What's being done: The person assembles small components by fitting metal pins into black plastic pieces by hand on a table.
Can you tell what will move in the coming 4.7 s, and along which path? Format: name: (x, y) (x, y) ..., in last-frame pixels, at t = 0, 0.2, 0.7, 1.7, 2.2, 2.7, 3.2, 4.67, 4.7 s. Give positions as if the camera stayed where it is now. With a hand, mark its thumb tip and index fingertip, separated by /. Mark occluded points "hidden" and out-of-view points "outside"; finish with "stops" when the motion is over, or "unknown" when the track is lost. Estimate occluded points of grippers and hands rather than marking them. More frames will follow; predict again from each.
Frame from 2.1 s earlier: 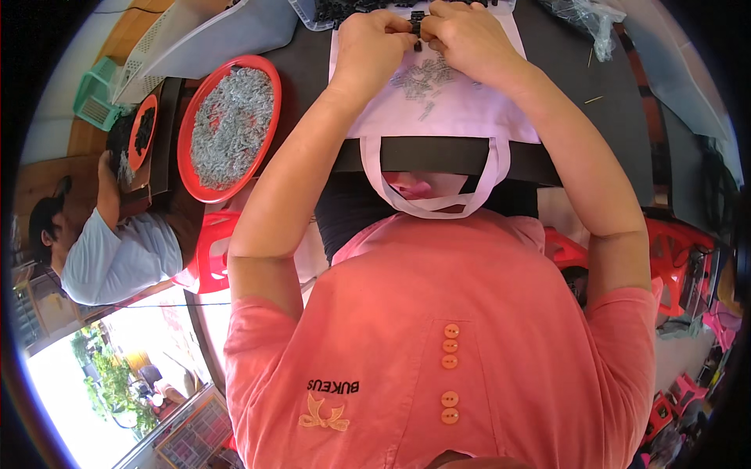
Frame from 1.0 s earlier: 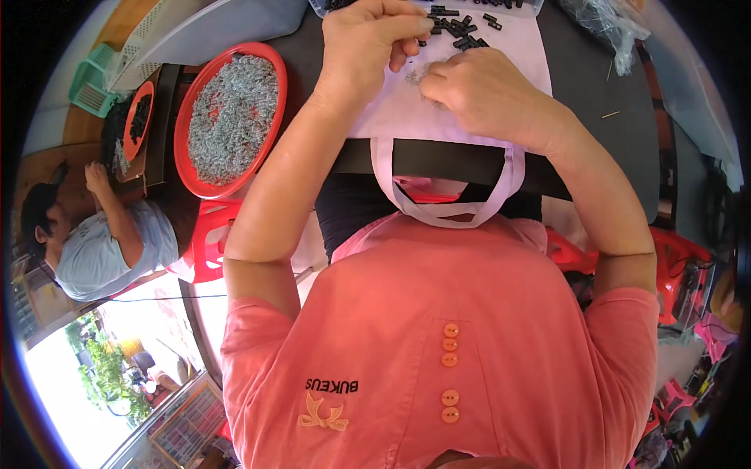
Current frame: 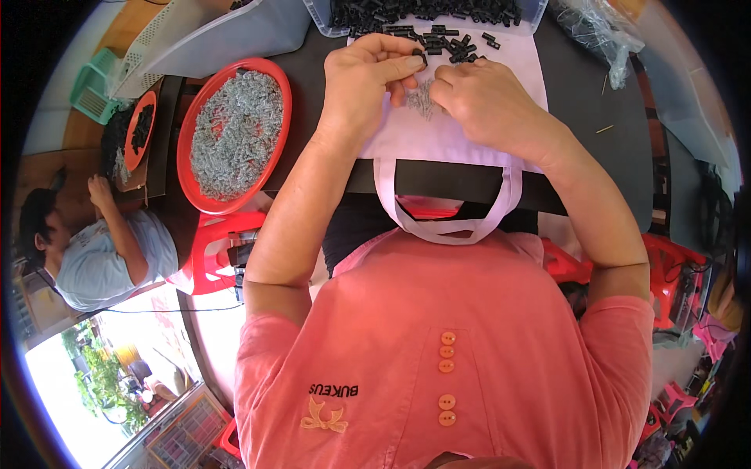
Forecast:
small black plastic clip piece: (419, 55) (420, 55) (414, 50) (411, 49) (408, 43) (405, 39) (417, 45) (426, 63) (426, 63)
left hand: (418, 59)/(417, 52) (417, 59)/(418, 51) (413, 54)/(416, 46) (403, 52)/(405, 46) (399, 44)/(404, 39) (398, 41)/(406, 33) (407, 45)/(411, 39) (437, 69)/(438, 59) (436, 69)/(437, 59)
right hand: (452, 104)/(451, 99) (453, 106)/(451, 99) (461, 100)/(453, 94) (459, 96)/(452, 90) (464, 95)/(459, 90) (457, 104)/(452, 98) (479, 136)/(469, 129) (435, 54)/(437, 51) (436, 52)/(438, 48)

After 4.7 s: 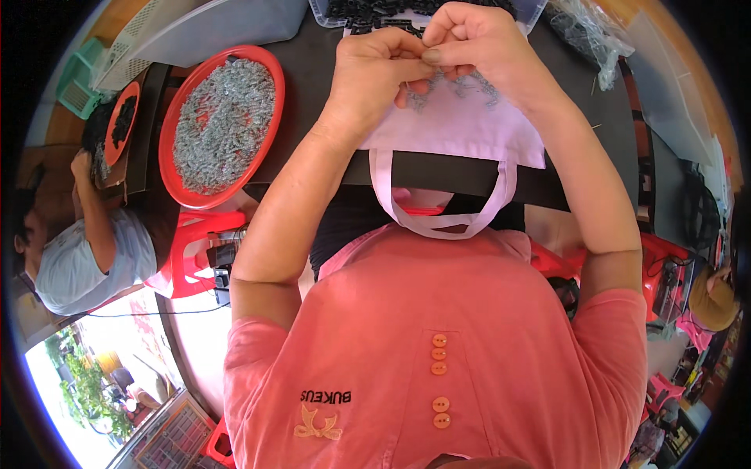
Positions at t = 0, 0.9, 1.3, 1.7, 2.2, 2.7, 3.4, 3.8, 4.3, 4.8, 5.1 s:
small black plastic clip piece: (421, 59) (376, 31) (375, 29) (375, 29) (399, 35) (408, 38) (413, 41) (414, 42) (415, 44) (418, 48) (419, 49)
left hand: (432, 64)/(433, 55) (372, 33)/(375, 30) (371, 31)/(374, 30) (372, 32)/(375, 30) (397, 38)/(399, 35) (407, 41)/(408, 38) (411, 44)/(412, 42) (413, 45)/(414, 43) (417, 52)/(416, 48) (417, 59)/(412, 48) (418, 60)/(411, 49)
right hand: (432, 47)/(434, 44) (469, 26)/(466, 24) (444, 33)/(438, 26) (424, 29)/(420, 25) (425, 21)/(417, 18) (421, 25)/(413, 24) (424, 32)/(411, 31) (425, 31)/(413, 30) (430, 38)/(417, 29) (434, 43)/(418, 28) (426, 36)/(420, 25)

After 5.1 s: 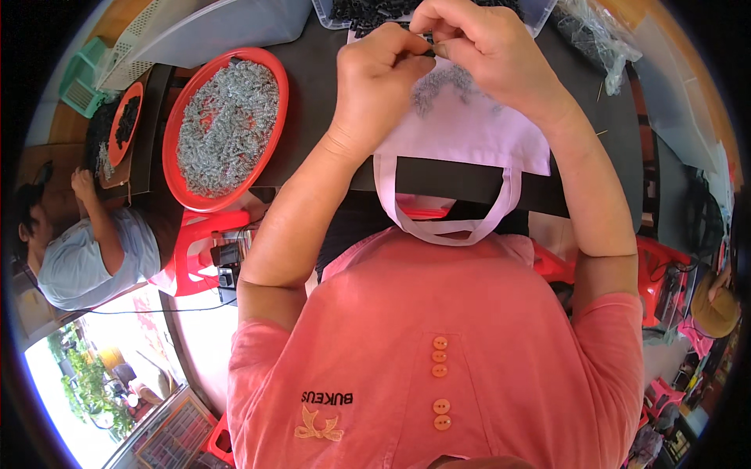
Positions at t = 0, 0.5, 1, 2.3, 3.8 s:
right hand: (436, 40)/(430, 29) (437, 39)/(433, 25) (431, 35)/(426, 21) (431, 74)/(438, 64) (501, 54)/(494, 48)

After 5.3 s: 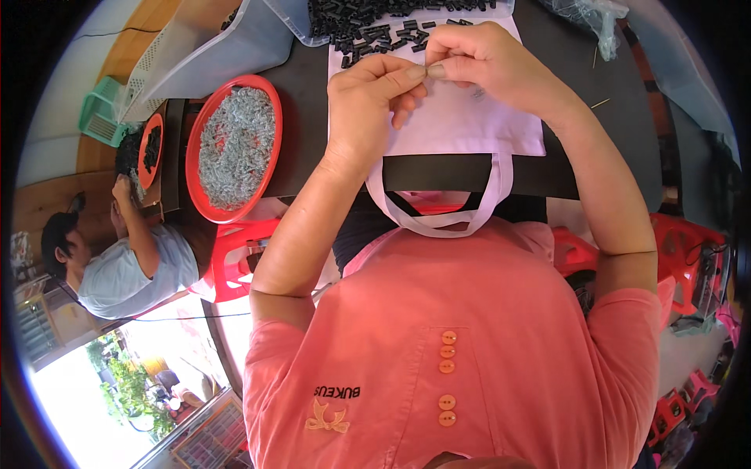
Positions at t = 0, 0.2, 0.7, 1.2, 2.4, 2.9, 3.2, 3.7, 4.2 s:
small metal spring pin: (426, 72) (425, 68) (421, 77) (424, 80) (425, 87) (431, 70) (435, 60) (431, 60) (428, 65)
left hand: (414, 70)/(419, 74) (417, 76)/(418, 75) (412, 80)/(416, 86) (420, 87)/(419, 83) (421, 93)/(413, 90) (421, 91)/(420, 96) (410, 87)/(409, 89) (397, 97)/(398, 89) (372, 95)/(373, 82)
right hand: (435, 71)/(445, 70) (430, 65)/(440, 72) (425, 73)/(439, 78) (431, 76)/(445, 82) (436, 85)/(437, 88) (433, 77)/(430, 72) (442, 61)/(443, 55) (440, 59)/(446, 55) (444, 65)/(439, 60)

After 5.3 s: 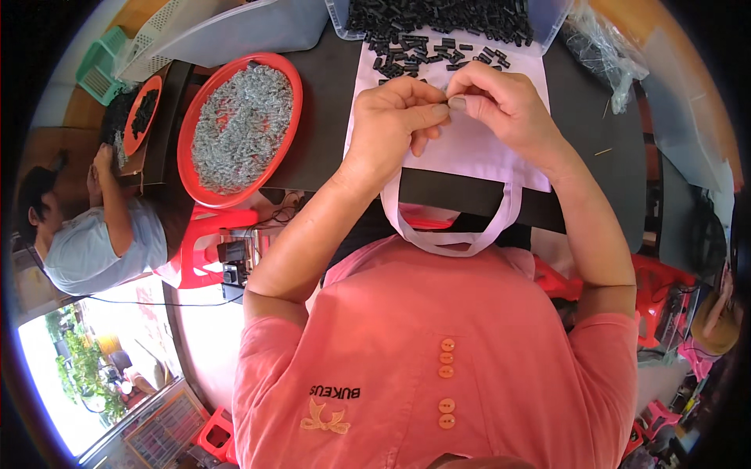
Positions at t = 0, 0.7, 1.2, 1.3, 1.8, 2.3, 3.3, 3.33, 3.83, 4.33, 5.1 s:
small black plastic clip piece: (447, 103) (434, 95) (431, 89) (428, 86) (456, 65) (459, 78) (446, 73) (445, 73) (453, 79) hidden hidden
small black plastic clip piece: hidden hidden (437, 39) (444, 49) (460, 62) (461, 69) (447, 65) (447, 66) (453, 75) hidden hidden
left hand: (442, 105)/(443, 103) (429, 97)/(432, 92) (428, 93)/(430, 88) (426, 92)/(428, 85) (450, 68)/(450, 65) (459, 85)/(459, 80) (444, 78)/(444, 77) (442, 76)/(443, 76) (450, 81)/(455, 86) (377, 8)/(379, 11) (416, 83)/(421, 72)
right hand: (462, 103)/(458, 94) (442, 45)/(430, 40) (448, 42)/(441, 34) (454, 50)/(451, 44) (472, 61)/(462, 55) (474, 72)/(466, 62) (463, 78)/(450, 53) (461, 80)/(449, 53) (453, 89)/(459, 71) (470, 71)/(481, 59) (491, 120)/(494, 116)

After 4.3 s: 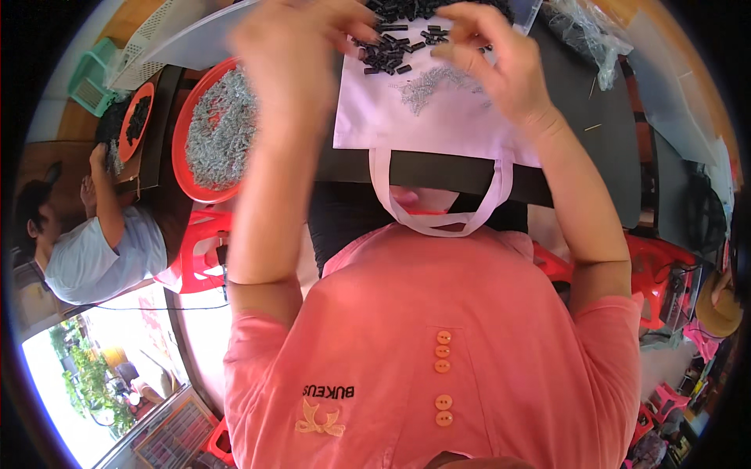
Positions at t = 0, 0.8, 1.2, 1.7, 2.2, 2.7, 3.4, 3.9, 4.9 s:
small black plastic clip piece: hidden hidden (424, 73) (430, 90) (425, 91) (413, 83) (421, 91) (413, 95) (411, 90)
small metal spring pin: hidden hidden hidden (478, 116) (423, 82) (420, 84) (423, 85) hidden hidden
left hand: outside/(354, 3) (399, 72)/(403, 60) (423, 79)/(421, 73) (428, 94)/(432, 87) (424, 99)/(421, 91) (415, 92)/(412, 82) (421, 101)/(420, 90) (418, 102)/(418, 93) (410, 99)/(412, 88)
right hand: (448, 53)/(458, 41) (475, 101)/(477, 97) (484, 125)/(481, 118) (488, 124)/(487, 117) (443, 79)/(434, 73) (432, 86)/(429, 80) (438, 79)/(422, 68) (420, 83)/(418, 78) (407, 23)/(397, 14)

